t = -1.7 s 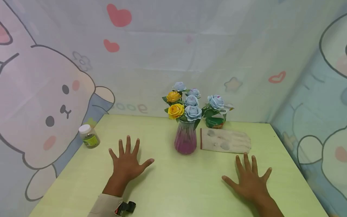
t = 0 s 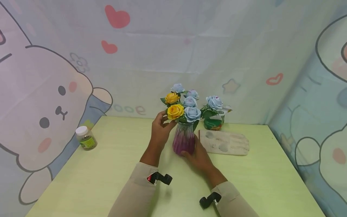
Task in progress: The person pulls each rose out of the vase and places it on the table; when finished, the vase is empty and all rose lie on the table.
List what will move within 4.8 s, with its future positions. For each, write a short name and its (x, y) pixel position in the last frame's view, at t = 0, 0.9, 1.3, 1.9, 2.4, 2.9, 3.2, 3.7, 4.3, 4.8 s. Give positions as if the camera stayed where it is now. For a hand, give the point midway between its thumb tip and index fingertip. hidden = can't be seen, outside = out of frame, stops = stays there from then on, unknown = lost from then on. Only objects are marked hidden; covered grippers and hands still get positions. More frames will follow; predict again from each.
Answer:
yellow rose: (175, 112) (164, 100) (161, 96) (174, 100) (176, 103) (165, 96) (159, 100) (161, 100) (156, 94) (131, 94)
left hand: (173, 114) (161, 105) (157, 101) (168, 105) (176, 117) (174, 110) (171, 108) (174, 113) (173, 110) (161, 105)

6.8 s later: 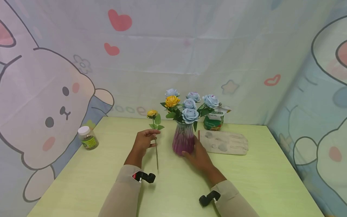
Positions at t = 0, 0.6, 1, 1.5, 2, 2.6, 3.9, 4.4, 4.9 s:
yellow rose: (152, 114) (168, 122) (171, 126) stops
yellow rose: (172, 101) (172, 101) (172, 101) (172, 101) (172, 101) (172, 101) (159, 94) (157, 94) (153, 100)
left hand: (158, 131) (166, 139) (168, 139) (169, 142) (169, 143) (167, 137) (162, 109) (163, 109) (173, 117)

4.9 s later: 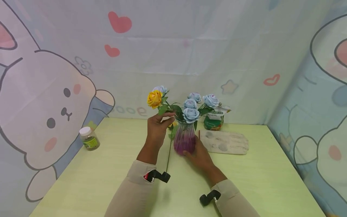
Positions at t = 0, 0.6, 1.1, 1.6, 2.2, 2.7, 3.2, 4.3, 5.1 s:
yellow rose: (155, 99) (144, 95) (124, 96) (115, 105) (124, 105) (146, 109) (158, 118) (165, 125) (166, 125)
left hand: (174, 116) (171, 112) (157, 105) (146, 108) (146, 116) (154, 127) (161, 135) (165, 141) (168, 123)

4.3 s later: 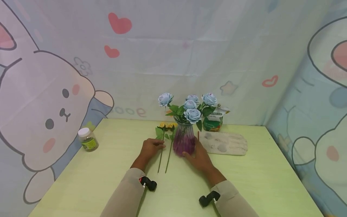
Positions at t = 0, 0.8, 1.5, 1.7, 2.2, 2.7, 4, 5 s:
light blue rose: (165, 99) (165, 99) (165, 99) (158, 96) (148, 94) (140, 95) (112, 108) (147, 112)
left hand: (164, 142) (167, 124) (169, 115) (165, 111) (162, 110) (167, 112) (143, 109) (152, 132)

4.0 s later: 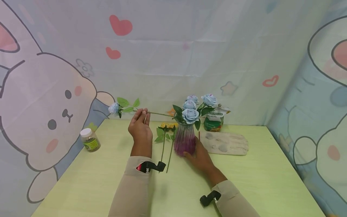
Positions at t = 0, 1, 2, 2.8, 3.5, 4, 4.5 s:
light blue rose: (114, 108) (148, 113) (155, 126) (155, 127) hidden hidden hidden
light blue rose: (190, 116) (190, 116) (190, 116) (190, 116) (190, 116) (190, 116) (168, 103)
left hand: (144, 110) (153, 132) (154, 142) (157, 140) (168, 121) (174, 119) (160, 109)

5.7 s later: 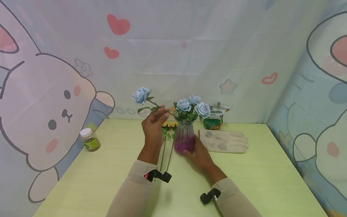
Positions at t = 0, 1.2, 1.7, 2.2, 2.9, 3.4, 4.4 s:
light blue rose: (141, 95) (138, 106) (151, 113) (146, 122) (145, 126) (147, 126) (147, 128)
left hand: (166, 111) (154, 117) (152, 131) (148, 139) (147, 140) (151, 141) (153, 141)

